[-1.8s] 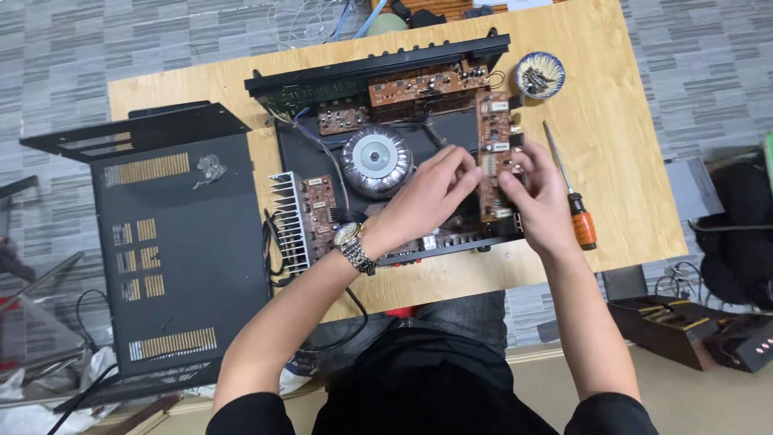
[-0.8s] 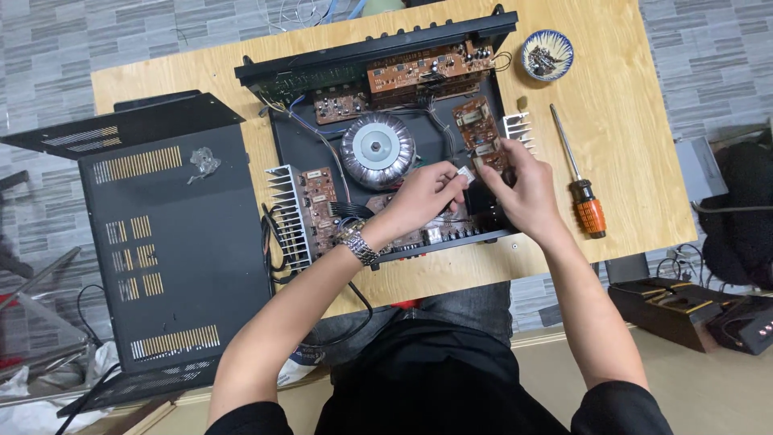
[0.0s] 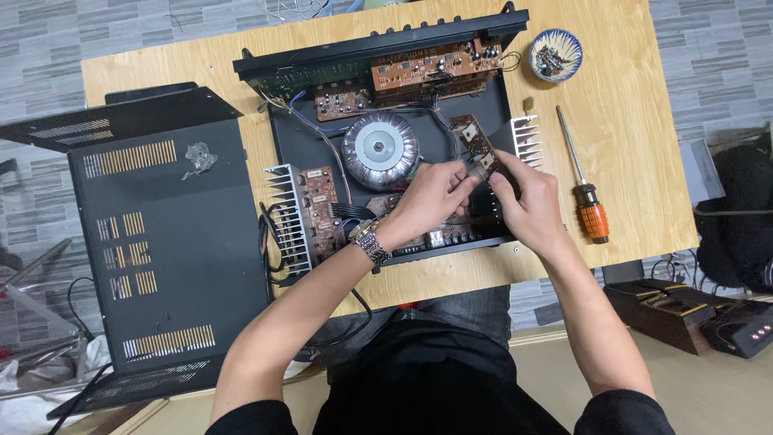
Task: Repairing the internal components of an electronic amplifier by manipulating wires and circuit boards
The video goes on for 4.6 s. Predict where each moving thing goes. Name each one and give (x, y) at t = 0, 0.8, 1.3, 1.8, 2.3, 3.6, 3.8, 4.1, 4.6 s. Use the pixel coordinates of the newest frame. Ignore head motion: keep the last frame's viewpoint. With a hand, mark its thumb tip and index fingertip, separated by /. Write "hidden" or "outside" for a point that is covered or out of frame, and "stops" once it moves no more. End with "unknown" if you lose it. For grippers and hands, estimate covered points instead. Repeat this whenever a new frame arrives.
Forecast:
long brown circuit board: (486, 160) (478, 153) (477, 153) (478, 148) (494, 155) (493, 180) (491, 180) (494, 179) hidden
left hand: (471, 179)/(469, 189) (471, 178)/(471, 187) (472, 181)/(472, 192) (484, 160)/(468, 138) (489, 156)/(480, 136) (491, 169)/(472, 158) (493, 166)/(472, 155) (428, 176)/(422, 168) (158, 302)/(156, 296)
right hand: (493, 172)/(488, 151) (503, 167)/(484, 152) (497, 168)/(486, 156) (480, 175)/(486, 151) (539, 104)/(532, 86) (470, 141)/(479, 142) (467, 139)/(475, 143) (473, 141)/(471, 144) unknown

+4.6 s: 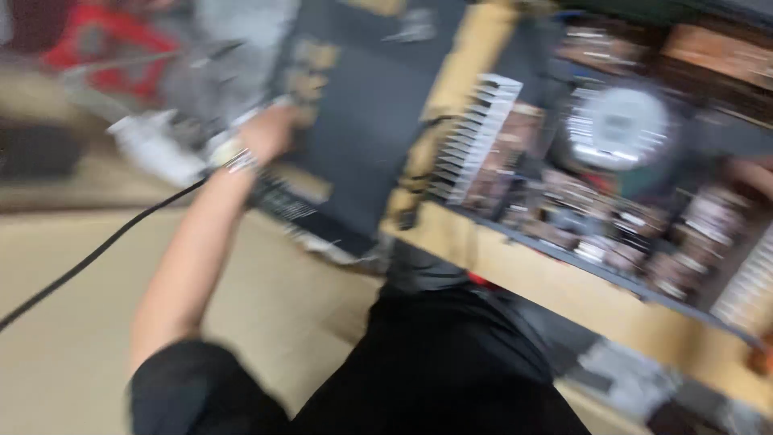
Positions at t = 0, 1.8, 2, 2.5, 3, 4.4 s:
long brown circuit board: hidden (695, 229) (699, 228) (710, 238) (725, 234) (729, 237)
left hand: (294, 140)/(294, 133) (321, 89)/(335, 89) (470, 123)/(477, 123) (694, 274)/(705, 282) (670, 273)/(716, 291) (660, 258)/(750, 284)

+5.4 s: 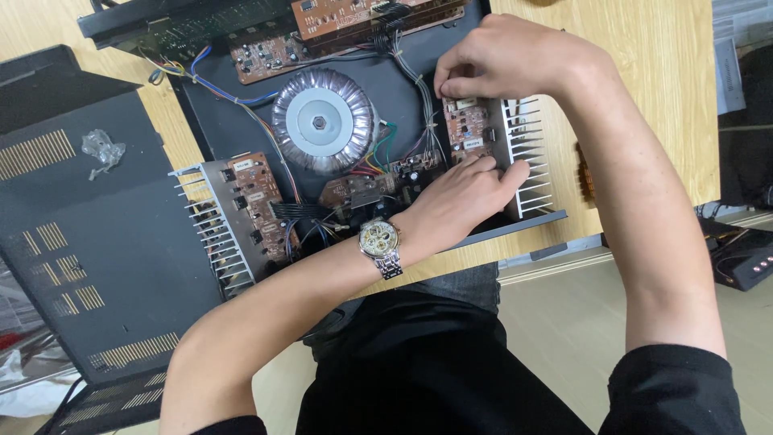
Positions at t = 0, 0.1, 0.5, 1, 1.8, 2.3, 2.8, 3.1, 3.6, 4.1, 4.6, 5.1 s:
left hand: (454, 198)/(508, 181) (462, 197)/(508, 184) (443, 201)/(499, 194) (443, 198)/(502, 191) (461, 197)/(504, 179) (499, 203)/(487, 198) (482, 201)/(472, 217) (493, 210)/(474, 213) (490, 205)/(474, 215) (494, 209)/(483, 204) (493, 211)/(482, 213) (496, 211)/(485, 204)

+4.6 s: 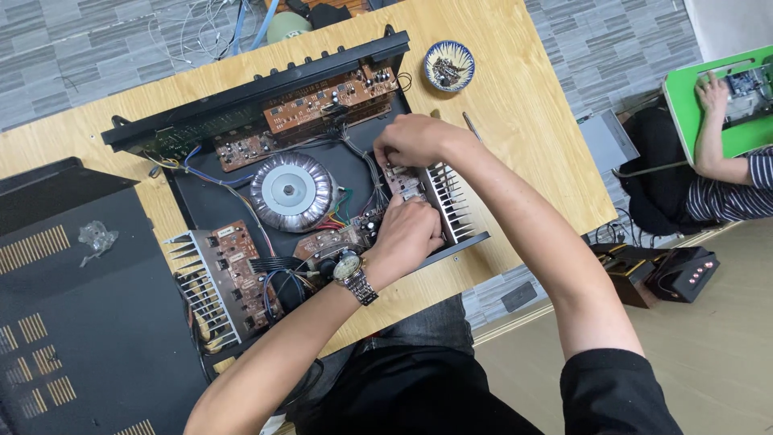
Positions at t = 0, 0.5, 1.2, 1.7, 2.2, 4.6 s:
long brown circuit board: (407, 193) (408, 191) (407, 193) (409, 193) (409, 192) (425, 161)
left hand: (439, 243)/(430, 245) (441, 242)/(431, 238) (442, 246)/(433, 239) (444, 240)/(434, 239) (442, 240)/(435, 235) (459, 186)/(466, 187)

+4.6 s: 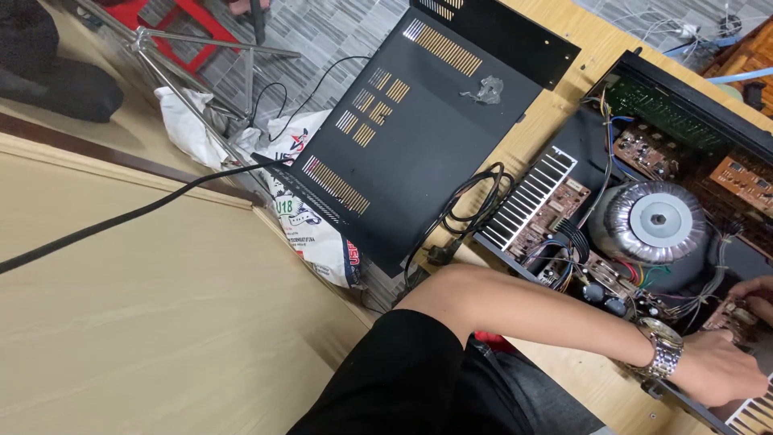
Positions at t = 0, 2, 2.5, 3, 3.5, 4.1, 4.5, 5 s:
long brown circuit board: (729, 331) (695, 325) (682, 321) (706, 327) (726, 335) (736, 338) stops
left hand: (730, 386)/(735, 396) (372, 103)/(371, 99) (375, 107)/(375, 105) (377, 104)/(378, 104) (474, 69)/(476, 65) (754, 296)/(762, 294) (756, 297)/(769, 292) (764, 301)/outside

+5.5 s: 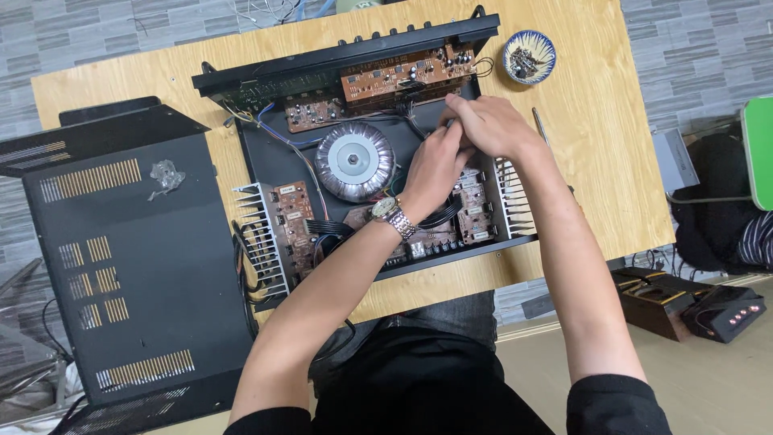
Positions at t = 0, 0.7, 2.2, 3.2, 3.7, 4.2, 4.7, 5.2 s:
left hand: (471, 151)/(466, 126) (474, 150)/(468, 122) (473, 152)/(467, 114) (473, 149)/(466, 137) (473, 151)/(466, 141) stops

